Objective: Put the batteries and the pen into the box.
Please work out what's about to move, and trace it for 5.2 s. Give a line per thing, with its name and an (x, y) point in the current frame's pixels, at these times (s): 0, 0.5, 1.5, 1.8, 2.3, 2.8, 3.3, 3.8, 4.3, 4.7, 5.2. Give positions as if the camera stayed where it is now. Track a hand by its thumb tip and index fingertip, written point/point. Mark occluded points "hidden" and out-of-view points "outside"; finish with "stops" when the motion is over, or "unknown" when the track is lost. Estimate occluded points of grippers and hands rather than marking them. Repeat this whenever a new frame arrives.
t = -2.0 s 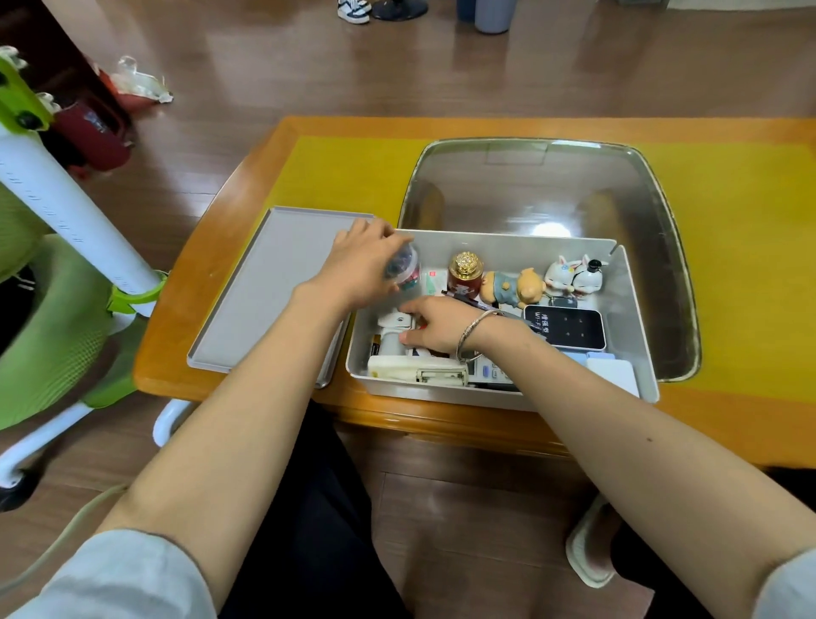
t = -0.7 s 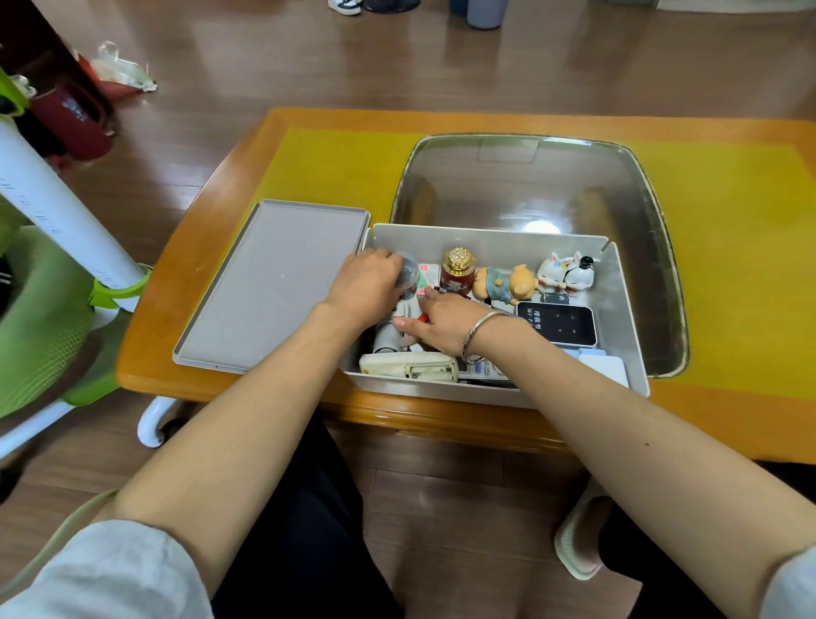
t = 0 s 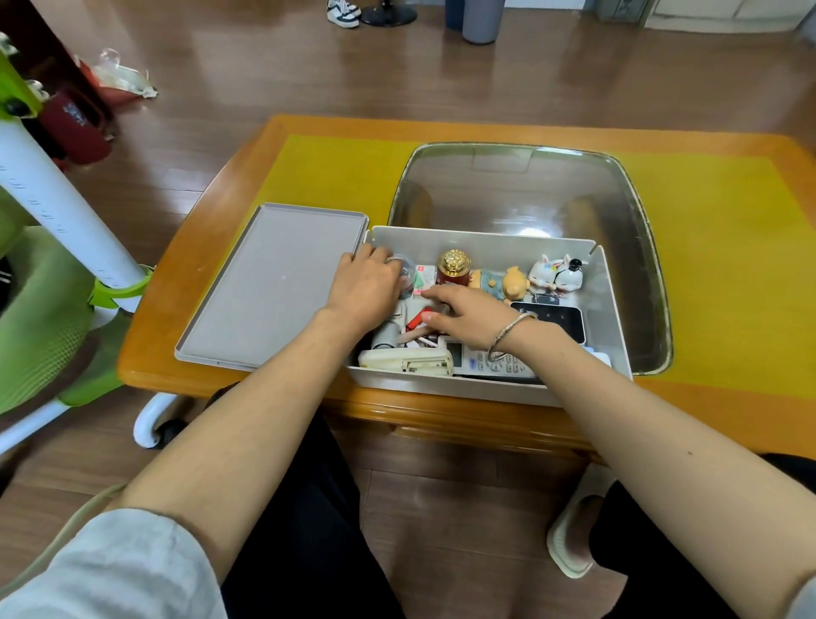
white remote control: (495, 361) (495, 361) (495, 361) (495, 361) (495, 361) (480, 359) (490, 325) (537, 305) (529, 320) (519, 314) (446, 345)
cream folding stand: (405, 361) (405, 361) (405, 361) (405, 361) (405, 361) (405, 361) (405, 361) (405, 361) (415, 360) (414, 361) (376, 276)
black and grey click pen: hidden (487, 311) (465, 316) (448, 336) (453, 338) (458, 340) (490, 292) (526, 281) (531, 293) (521, 325) (460, 331)
black and grey click pen: hidden (475, 313) (447, 321) (440, 333) (472, 324) stops
left hand: (402, 273)/(397, 262) (368, 319)/(355, 259) (364, 317)/(351, 260) (362, 316)/(351, 259) (364, 317)/(351, 259) (362, 316)/(349, 259) (373, 300)/(371, 273) (408, 313)/(398, 297) (407, 361)/(412, 327) (401, 362)/(400, 345) (379, 269)/(357, 274)
right hand: (421, 312)/(419, 288) (519, 317)/(513, 302) (479, 338)/(470, 315) (480, 333)/(457, 328) (494, 344)/(484, 334) (467, 366)/(489, 343) (478, 322)/(470, 305) (533, 294)/(536, 295) (554, 294)/(547, 296) (527, 345)/(541, 314) (454, 364)/(458, 330)

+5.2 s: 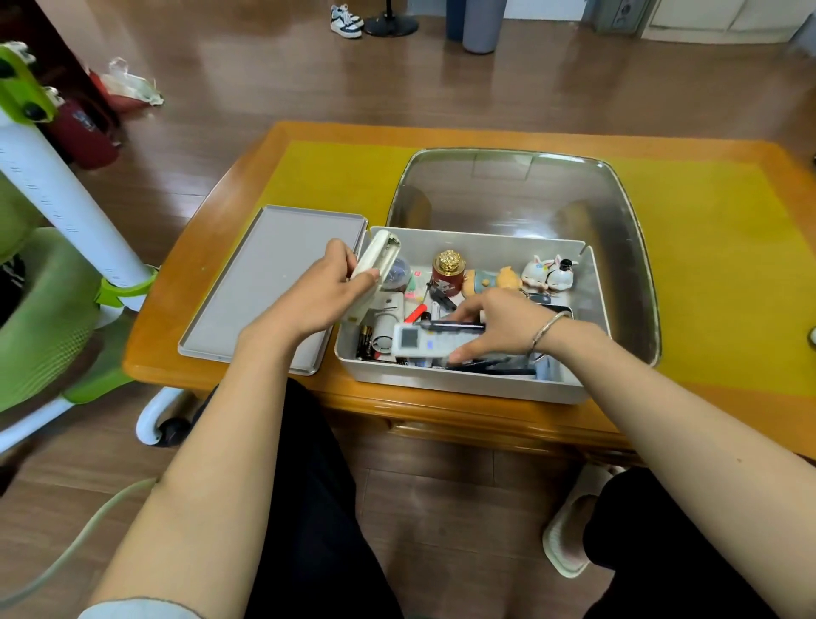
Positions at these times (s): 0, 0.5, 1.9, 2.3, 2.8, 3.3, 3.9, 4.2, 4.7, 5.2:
white remote control: (440, 341) (439, 352) hidden hidden (494, 348) (470, 349) (455, 306) (460, 304) (481, 277) (567, 234)
cream folding stand: (371, 272) (325, 236) (551, 308) (544, 324) stops
grey phone holder: (385, 322) (381, 308) (562, 260) (543, 280) (537, 300) hidden hidden hidden hidden (553, 288)
dark grey flat case: (501, 371) (501, 371) (501, 371) (501, 371) (501, 371) (501, 371) (501, 371) (501, 371) (502, 369) (485, 312)
black and grey click pen: (453, 327) (387, 321) (574, 254) (550, 274) (547, 273) (492, 314) (477, 304) (490, 287) (521, 263) (614, 239)
left hand: (375, 266)/(354, 271) (338, 236)/(313, 246) (536, 321)/(543, 274) (520, 334)/(520, 317) (495, 324)/(503, 298) (449, 365)/(447, 340) (432, 328)/(442, 289) (407, 342)/(405, 298) (477, 370)/(469, 350) (463, 298)/(462, 300)
right hand: (447, 358)/(452, 326) (410, 319)/(373, 303) (553, 287)/(569, 258) (547, 303)/(555, 269) (544, 289)/(549, 279) (504, 322)/(497, 319) (471, 333)/(464, 290) (475, 318)/(485, 282) (498, 301)/(512, 269) (570, 266)/(599, 238)

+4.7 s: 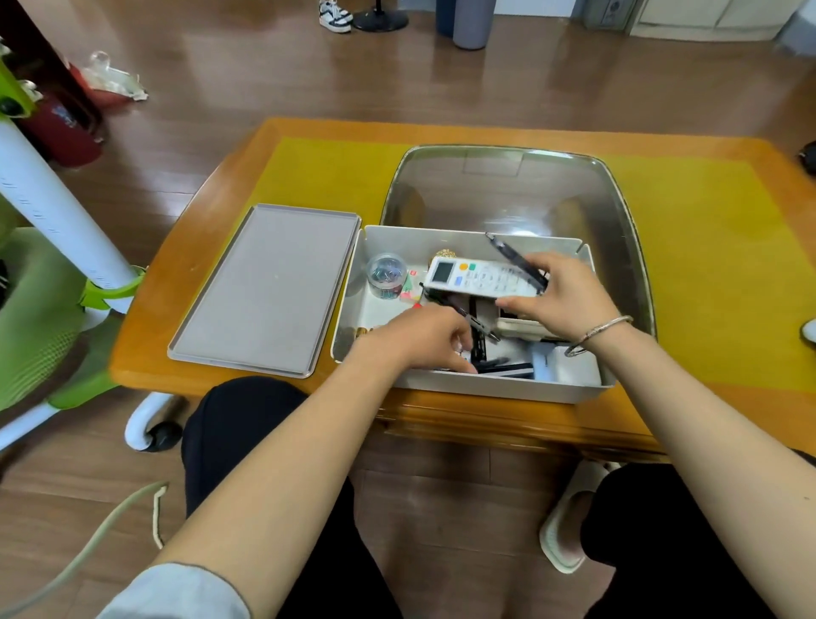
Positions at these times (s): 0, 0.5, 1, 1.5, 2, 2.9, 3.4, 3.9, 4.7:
grey storage box: (473, 314) (473, 314) (473, 314) (467, 311) (483, 311) (513, 311) stops
white remote control: (482, 277) (568, 233) (591, 265) (581, 277) (594, 259) (600, 266) stops
dark grey flat case: (501, 369) (485, 313) (590, 282) (590, 282) (590, 282) (590, 282) (590, 282) hidden hidden
black and grey click pen: (519, 262) (623, 235) (623, 263) (570, 294) (566, 262) (457, 310) (457, 289) (571, 257) (552, 265)
black and grey click pen: (469, 319) (469, 319) (469, 319) (469, 319) (469, 319) (467, 312) (460, 306) (563, 257) (571, 280)
long black pen: (474, 327) (474, 327) (474, 327) (474, 327) (474, 327) (474, 327) (474, 327) (474, 327) (503, 306)
pink pen: (446, 328) (446, 328) (446, 328) (446, 328) (446, 328) (446, 328) (448, 290) hidden hidden
left hand: (475, 370)/(467, 351) (461, 297)/(460, 300) (513, 267)/(507, 236) (361, 289)/(346, 265) (378, 290)/(375, 256) (398, 298)/(387, 266) (389, 289)/(376, 267) (390, 291)/(382, 276) (389, 292)/(381, 277)
right hand: (496, 300)/(510, 268) (569, 265)/(597, 236) (582, 288)/(614, 272) (549, 300)/(609, 294) (572, 276)/(571, 274) (477, 320)/(477, 314) (464, 315)/(472, 317) (557, 276)/(596, 258) (514, 324)/(521, 325)

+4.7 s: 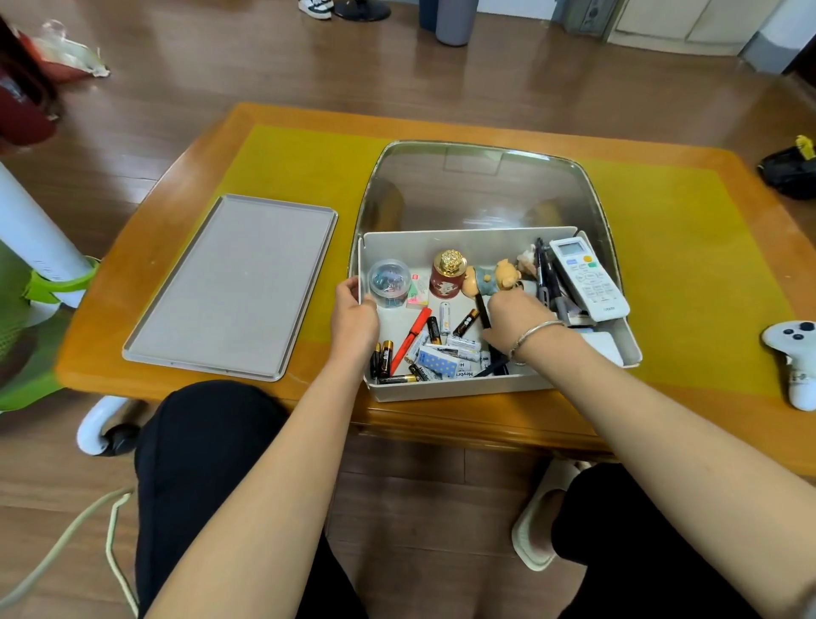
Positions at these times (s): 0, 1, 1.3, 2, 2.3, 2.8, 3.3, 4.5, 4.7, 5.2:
slim dark pen: (493, 366) (488, 360) (486, 359) (400, 305) (396, 325) (395, 329) (428, 271) hidden hidden hidden
long black pen: (483, 313) (473, 300) (517, 334) (408, 304) (400, 322) (399, 328) (435, 275) (480, 290) (481, 291) (504, 256)
red pen: (409, 340) (409, 340) (409, 340) (409, 340) (409, 340) (402, 355) (403, 300) (484, 307) (485, 307) (505, 275)
left hand: (366, 292)/(357, 276) (367, 291)/(359, 276) (367, 290)/(360, 276) (370, 286)/(362, 278) (370, 288)/(363, 278) (364, 273)/(364, 280) (349, 265)/(364, 274) (367, 276)/(363, 282) stops
right hand: (492, 327)/(499, 328) (464, 306)/(472, 308) (521, 340)/(505, 340) (417, 319)/(427, 324) (418, 330)/(415, 328) (413, 346)/(414, 333) (424, 280)/(425, 266) (476, 279)/(505, 292) (461, 290)/(497, 290) (490, 271)/(510, 277)

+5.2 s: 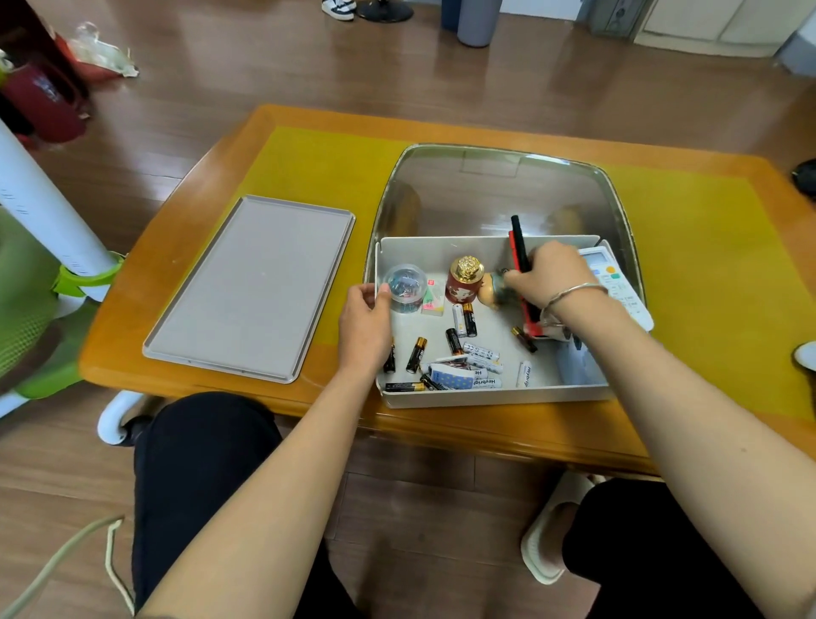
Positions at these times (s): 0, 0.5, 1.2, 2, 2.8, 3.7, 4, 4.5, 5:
long black pen: (524, 265) (514, 294) stops
red pen: (523, 283) (519, 268) (516, 262) stops
blue and white correction tape: (451, 375) (451, 375) (467, 339) (529, 270) (528, 277) stops
black and gold battery: (390, 357) (390, 357) (390, 357) (390, 357) (390, 357) (375, 346) (378, 366) (350, 358) (350, 358)
black and gold battery: (416, 354) (416, 354) (416, 354) (416, 354) (408, 330) (410, 343) (421, 334) (428, 330) (428, 365)
thin black and gold battery: (404, 387) (404, 387) (404, 387) (404, 387) hidden (418, 375) (426, 373) (443, 377) (454, 385)
right hand: (508, 279)/(528, 286) (527, 264)/(538, 239) (461, 357)/(475, 337) (503, 272)/(508, 250) (422, 377)/(438, 360) (407, 352)/(386, 332) (417, 356)/(406, 349) (439, 321)/(438, 326) (468, 361)/(456, 377)

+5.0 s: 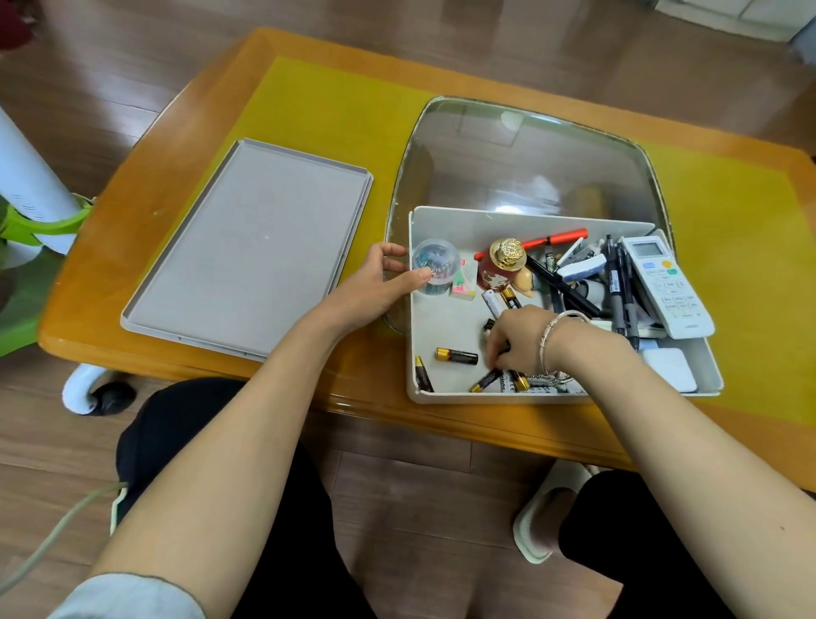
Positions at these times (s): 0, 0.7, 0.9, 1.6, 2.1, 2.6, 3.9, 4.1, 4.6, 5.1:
black and gold battery: (456, 356) (453, 370) (451, 374) (433, 371) stops
black and gold battery: (491, 328) hidden hidden hidden hidden (496, 349) stops
black and gold battery: hidden hidden hidden (508, 317) (508, 317) hidden (441, 371) stops
right hand: (503, 355)/(487, 371) (440, 387)/(441, 383) (451, 377)/(459, 363) (437, 371)/(425, 348) (427, 378)/(415, 353) (475, 327)/(477, 310) (444, 374)/(434, 348) (451, 372)/(425, 351) (458, 362)/(441, 339) (501, 338)/(497, 337)

